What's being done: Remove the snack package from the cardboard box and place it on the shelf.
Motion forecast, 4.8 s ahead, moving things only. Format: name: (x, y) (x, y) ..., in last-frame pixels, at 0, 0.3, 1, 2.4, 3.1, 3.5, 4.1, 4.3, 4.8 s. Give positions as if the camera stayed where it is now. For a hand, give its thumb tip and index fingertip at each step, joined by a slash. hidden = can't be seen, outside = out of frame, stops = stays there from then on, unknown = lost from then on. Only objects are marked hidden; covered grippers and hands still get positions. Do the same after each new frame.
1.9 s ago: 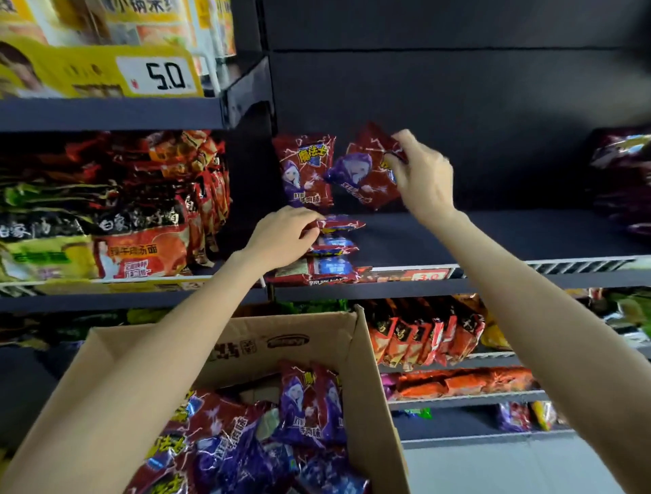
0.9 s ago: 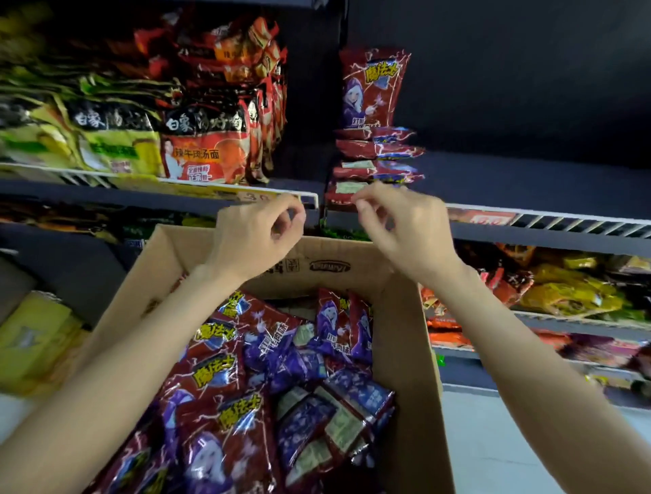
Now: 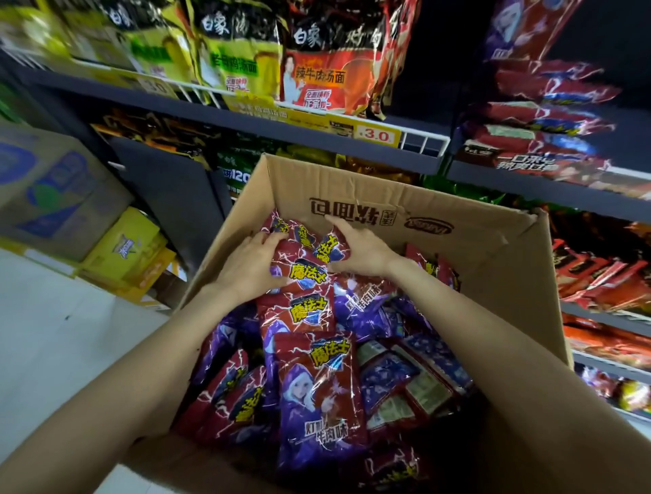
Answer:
red and purple snack packet: (356, 285) (376, 304) outside (544, 50) (556, 46) stops
red and purple snack packet: (298, 271) (306, 266) (403, 151) outside (560, 23) stops
left hand: (294, 279)/(286, 229) (304, 274)/(305, 217) (393, 159)/(418, 60) outside (538, 19)/outside (514, 109)/(516, 107) (303, 324)/(291, 284) (304, 336)/(296, 294) (283, 337)/(272, 302)
right hand: (326, 269)/(328, 215) (369, 286)/(375, 256) outside (564, 73)/(555, 60) (583, 64)/(578, 47) (597, 118)/(579, 101) (346, 300)/(346, 254) (346, 315)/(361, 263) (322, 317)/(304, 268)

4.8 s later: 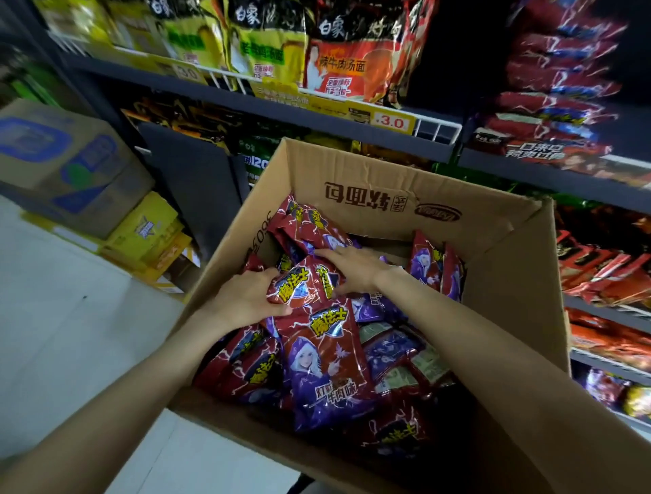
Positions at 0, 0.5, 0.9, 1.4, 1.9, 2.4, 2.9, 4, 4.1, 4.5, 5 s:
red and purple snack packet: (356, 280) (399, 247) outside outside outside outside (647, 150) stops
red and purple snack packet: (303, 287) (313, 262) (440, 200) outside outside outside outside stops
red and purple snack packet: hidden hidden hidden hidden hidden hidden (425, 267) (425, 267) (425, 267) (425, 267) (407, 274)
red and purple snack packet: hidden hidden hidden hidden hidden hidden hidden (318, 234) (318, 235) (325, 239) (342, 247)
left hand: (295, 306)/(286, 276) (307, 269)/(299, 238) (438, 195)/(433, 154) outside/(644, 2) outside outside (487, 188)/(478, 189) (311, 239)/(318, 231) (308, 242)/(315, 232) (305, 244)/(311, 235) (324, 244)/(342, 231)
right hand: (331, 293)/(317, 248) (416, 238)/(423, 214) outside outside outside outside (530, 215)/(518, 210) (343, 283)/(342, 266) (342, 280)/(337, 257) (349, 265)/(366, 246) (422, 279)/(412, 241)

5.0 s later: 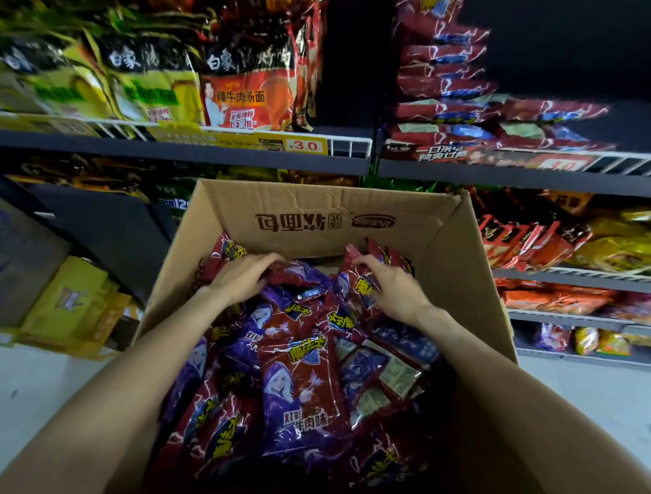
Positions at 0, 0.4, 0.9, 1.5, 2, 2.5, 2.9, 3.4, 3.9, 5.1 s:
red and purple snack packet: (361, 285) (403, 246) outside (515, 66) (521, 92) (531, 86) (554, 90) (550, 76) stops
red and purple snack packet: (290, 275) (289, 247) (423, 133) (537, 31) outside (552, 33) (530, 63) stops
red and purple snack packet: hidden hidden hidden hidden hidden hidden hidden (483, 262) (376, 284) (364, 294)
left hand: (269, 278)/(285, 260) (288, 204)/(279, 200) (460, 63)/(419, 55) outside outside (528, 16)/(567, 14) (555, 80)/(539, 72) (544, 93)/(523, 102) (276, 285)/(264, 265) (291, 280)/(274, 275)
right hand: (372, 293)/(355, 257) (436, 231)/(435, 214) outside (571, 41)/(564, 30) (573, 92)/(550, 80) (582, 100)/(557, 83) (582, 96)/(565, 71) (617, 86)/(600, 86) (352, 255)/(350, 238) (337, 290)/(323, 263)

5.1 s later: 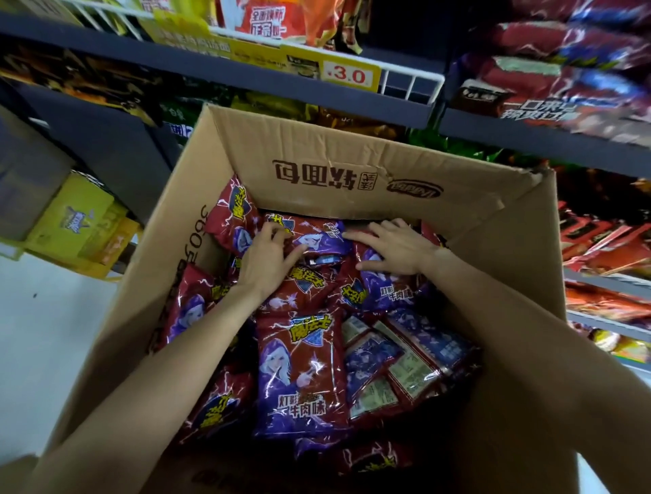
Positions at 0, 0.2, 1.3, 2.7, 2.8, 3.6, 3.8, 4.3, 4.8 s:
red and purple snack packet: (387, 273) (390, 272) outside outside outside outside stops
red and purple snack packet: (305, 236) (311, 236) (508, 150) outside outside outside outside stops
left hand: (305, 244)/(286, 234) (304, 248)/(301, 229) (621, 56)/outside outside outside outside outside (319, 265)/(317, 251) (300, 294)/(294, 247)
right hand: (356, 263)/(344, 229) (374, 259)/(346, 227) outside outside outside outside outside (374, 257)/(360, 226) (354, 303)/(332, 266)

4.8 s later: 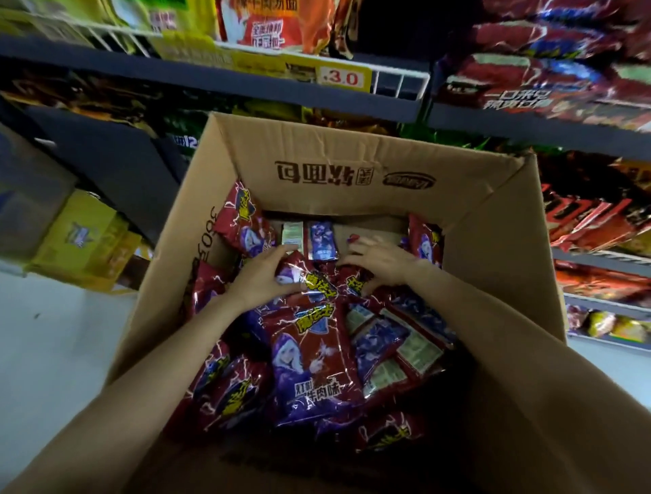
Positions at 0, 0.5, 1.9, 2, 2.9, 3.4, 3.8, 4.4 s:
red and purple snack packet: (358, 285) (365, 282) outside outside outside outside stops
red and purple snack packet: (300, 285) (294, 285) outside outside outside outside outside outside
right hand: (359, 293)/(336, 260) (358, 285)/(347, 268) outside outside outside outside outside (403, 229)/(397, 211)

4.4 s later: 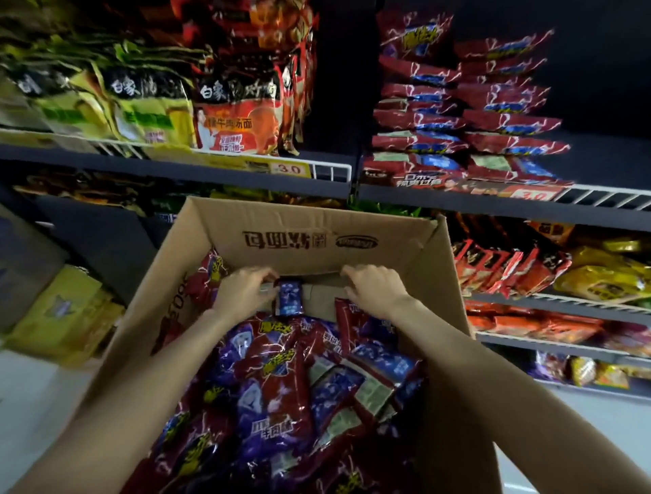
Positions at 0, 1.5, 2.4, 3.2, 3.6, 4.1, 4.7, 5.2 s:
red and purple snack packet: (280, 296) (284, 273) (469, 197) outside (617, 171) (643, 171) outside outside
red and purple snack packet: (364, 324) (358, 325) (617, 237) outside outside outside (646, 91) (586, 163)
left hand: (279, 287)/(276, 277) (270, 229)/(272, 226) (492, 112)/(487, 100) outside outside outside outside outside
right hand: (347, 283)/(343, 268) (361, 303)/(357, 297) outside outside outside outside outside outside/(650, 178)

